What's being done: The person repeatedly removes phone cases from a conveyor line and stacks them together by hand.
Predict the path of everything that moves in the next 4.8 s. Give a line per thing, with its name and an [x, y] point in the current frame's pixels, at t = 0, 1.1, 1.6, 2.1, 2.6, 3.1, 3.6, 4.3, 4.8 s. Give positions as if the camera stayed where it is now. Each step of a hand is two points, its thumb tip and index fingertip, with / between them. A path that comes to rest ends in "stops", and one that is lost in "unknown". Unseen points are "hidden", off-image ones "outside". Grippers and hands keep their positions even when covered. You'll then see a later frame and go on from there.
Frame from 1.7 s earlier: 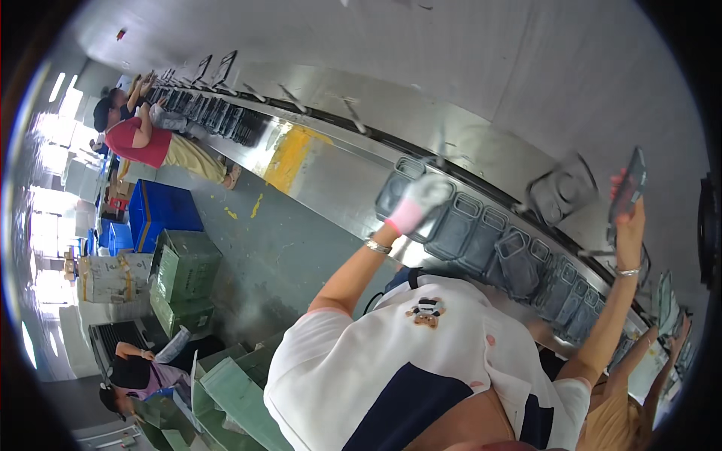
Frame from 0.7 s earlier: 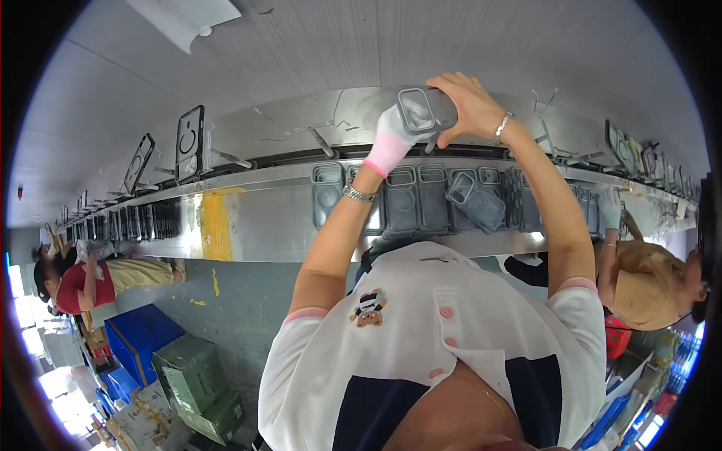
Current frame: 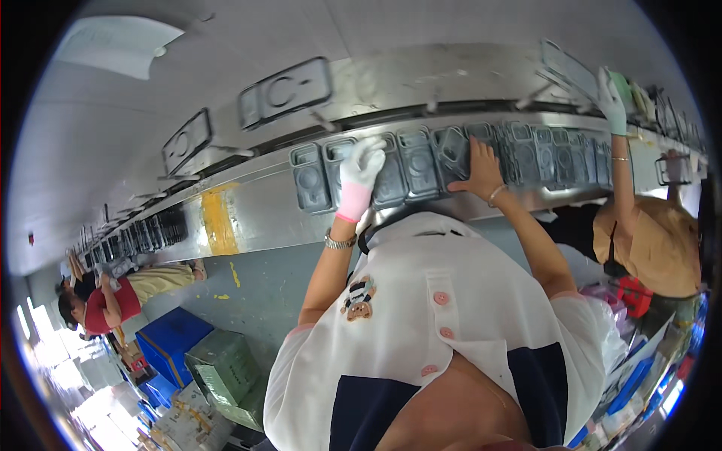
small stack of clear phone cases: [456, 153] [379, 24] [453, 45] [514, 51] [391, 26] [430, 42] [491, 64] [625, 92] hidden
small stack of clear phone cases: hidden hidden hidden hidden hidden hidden [540, 159] [526, 148] [521, 156]
left hand: [382, 154]/[378, 139] [297, 124]/[273, 117] [406, 87]/[391, 80] [469, 124]/[462, 104] [244, 132]/[228, 132] [354, 96]/[343, 93] [476, 96]/[459, 69] [428, 154]/[423, 134] [338, 149]/[294, 138]
right hand: [453, 182]/[473, 140] [364, 73]/[356, 13] [456, 97]/[446, 20] [526, 80]/[525, 31] [385, 72]/[355, 17] [419, 97]/[400, 26] [504, 92]/[505, 35] [517, 172]/[532, 132] [515, 177]/[531, 134]

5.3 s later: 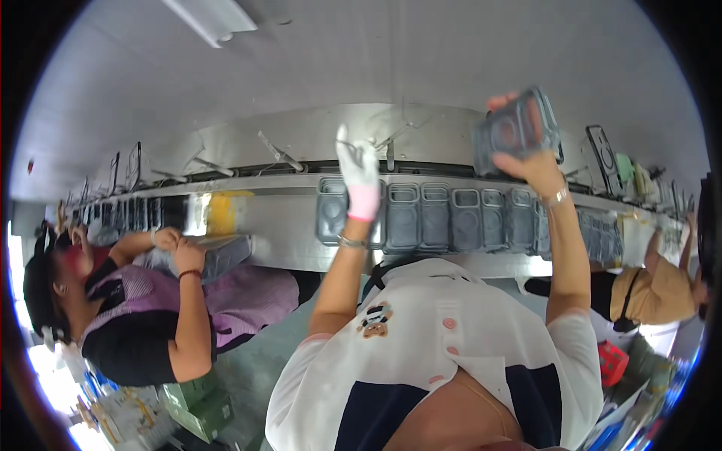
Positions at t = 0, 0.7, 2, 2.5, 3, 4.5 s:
small stack of clear phone cases: [516, 132] [555, 142] [561, 149] [622, 169] hidden hidden
stack of clear phone cases: hidden [578, 225] [578, 225] [578, 225] [518, 210] [642, 181]
left hand: [372, 147]/[346, 127] [524, 154]/[519, 139] [545, 161]/[538, 150] [511, 211]/[502, 184] [495, 219]/[488, 199] [578, 158]/[575, 150]
right hand: [495, 160]/[509, 96] [548, 165]/[558, 115] [559, 182]/[561, 127] [560, 225]/[575, 197] [507, 229]/[531, 203] [630, 205]/[629, 164]

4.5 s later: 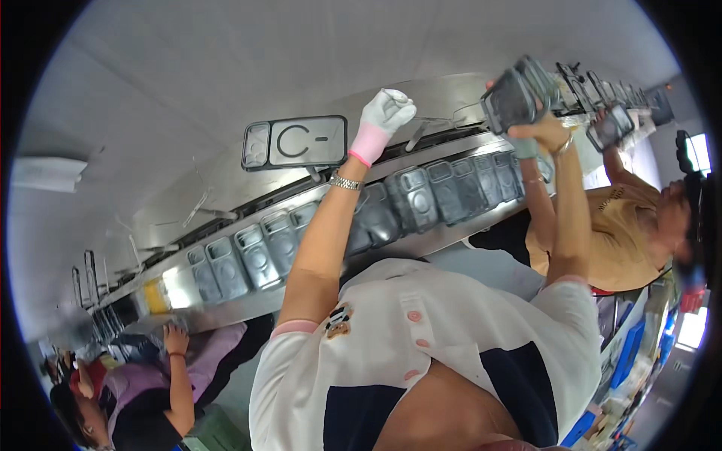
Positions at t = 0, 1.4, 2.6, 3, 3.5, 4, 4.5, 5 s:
stack of clear phone cases: [519, 97] [448, 101] [294, 93] [252, 118] [315, 138] [451, 89] hidden hidden
clear phone case with dark rim: hidden hidden [370, 212] [370, 212] [370, 212] [370, 212] [316, 228] [182, 151]
left hand: [415, 111]/[407, 103] [332, 137]/[326, 122] [179, 220]/[153, 255] [194, 188]/[191, 175] [322, 153]/[306, 136] [298, 208]/[294, 193] [181, 254]/[158, 266] [157, 222]/[155, 211]
right hand: [510, 137]/[496, 83] [429, 145]/[414, 87] [268, 162]/[248, 93] [238, 171]/[218, 117] [329, 174]/[302, 117] [367, 223]/[382, 180] [330, 261]/[307, 202] [193, 184]/[170, 124]

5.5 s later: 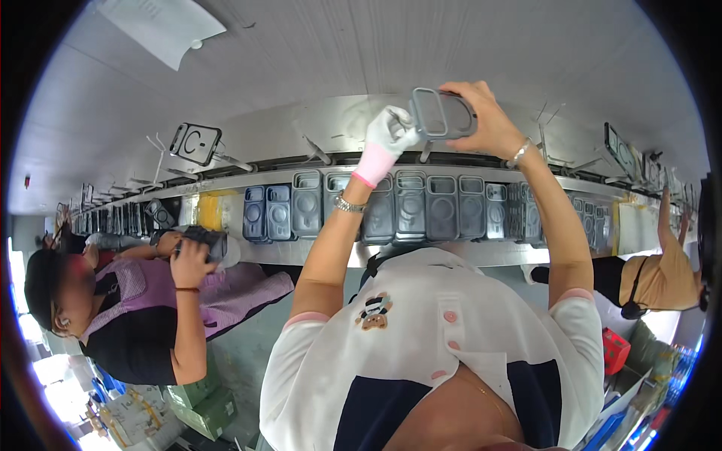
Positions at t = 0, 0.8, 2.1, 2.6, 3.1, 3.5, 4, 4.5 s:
stack of clear phone cases: hidden [520, 206] [540, 118] [596, 127] [552, 110] [550, 129] [614, 133] [510, 98]
left hand: [419, 129]/[407, 120] [523, 201]/[518, 177] [500, 135]/[493, 119] [500, 186]/[500, 170] [457, 111]/[451, 97] [546, 145]/[540, 129] [496, 196]/[497, 182] [385, 105]/[360, 94]
right hand: [454, 142]/[443, 92] [507, 224]/[537, 204] [542, 149]/[548, 98] [591, 152]/[604, 113] [540, 141]/[533, 97] [558, 157]/[558, 106] [604, 150]/[616, 121] [496, 136]/[495, 70]

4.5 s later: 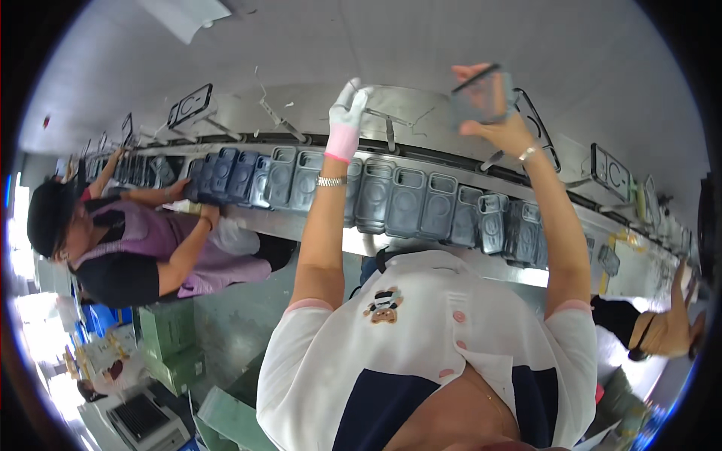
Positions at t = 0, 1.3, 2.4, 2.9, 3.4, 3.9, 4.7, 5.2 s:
clear phone case with dark rim: [492, 223] [488, 217] [537, 142] hidden hidden hidden hidden hidden
stack of clear phone cases: hidden hidden hidden hidden hidden [474, 147] [605, 175] [599, 172]
left hand: [363, 95]/[346, 83] [382, 171]/[373, 152] [518, 151]/[519, 135] [527, 219]/[522, 192] [420, 167]/[408, 150] [339, 117]/[317, 101] [526, 139]/[524, 125] [595, 187]/[595, 168]
right hand: [458, 134]/[470, 68] [481, 239]/[500, 206] [539, 168]/[543, 122] [544, 224]/[570, 207] [496, 231]/[516, 198] [450, 206]/[447, 138] [582, 197]/[594, 156] [605, 200]/[613, 162]

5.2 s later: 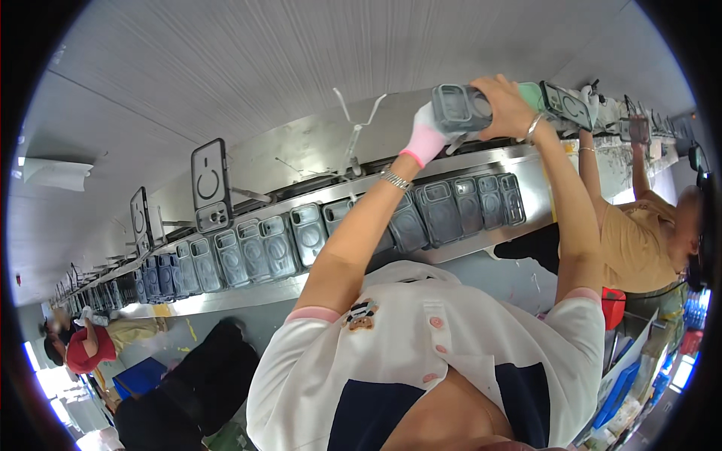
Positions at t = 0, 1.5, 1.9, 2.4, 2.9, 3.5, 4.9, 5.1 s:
stack of clear phone cases: [461, 108] [280, 154] [385, 127] [371, 128] [436, 113] [476, 113] hidden hidden
thick stack of clear phone cases: hidden hidden hidden hidden hidden hidden [233, 176] [251, 114]
left hand: [467, 127]/[458, 105] [293, 169]/[279, 157] [398, 144]/[385, 126] [261, 203]/[239, 193] [333, 138]/[323, 126] [485, 129]/[477, 104] [215, 218]/[187, 219] [199, 190]/[202, 179]
right hand: [485, 134]/[474, 87] [310, 181]/[277, 126] [411, 156]/[384, 99] [365, 178]/[353, 102] [421, 159]/[416, 86] [488, 140]/[480, 89] [238, 229]/[223, 170] [246, 163]/[238, 112]

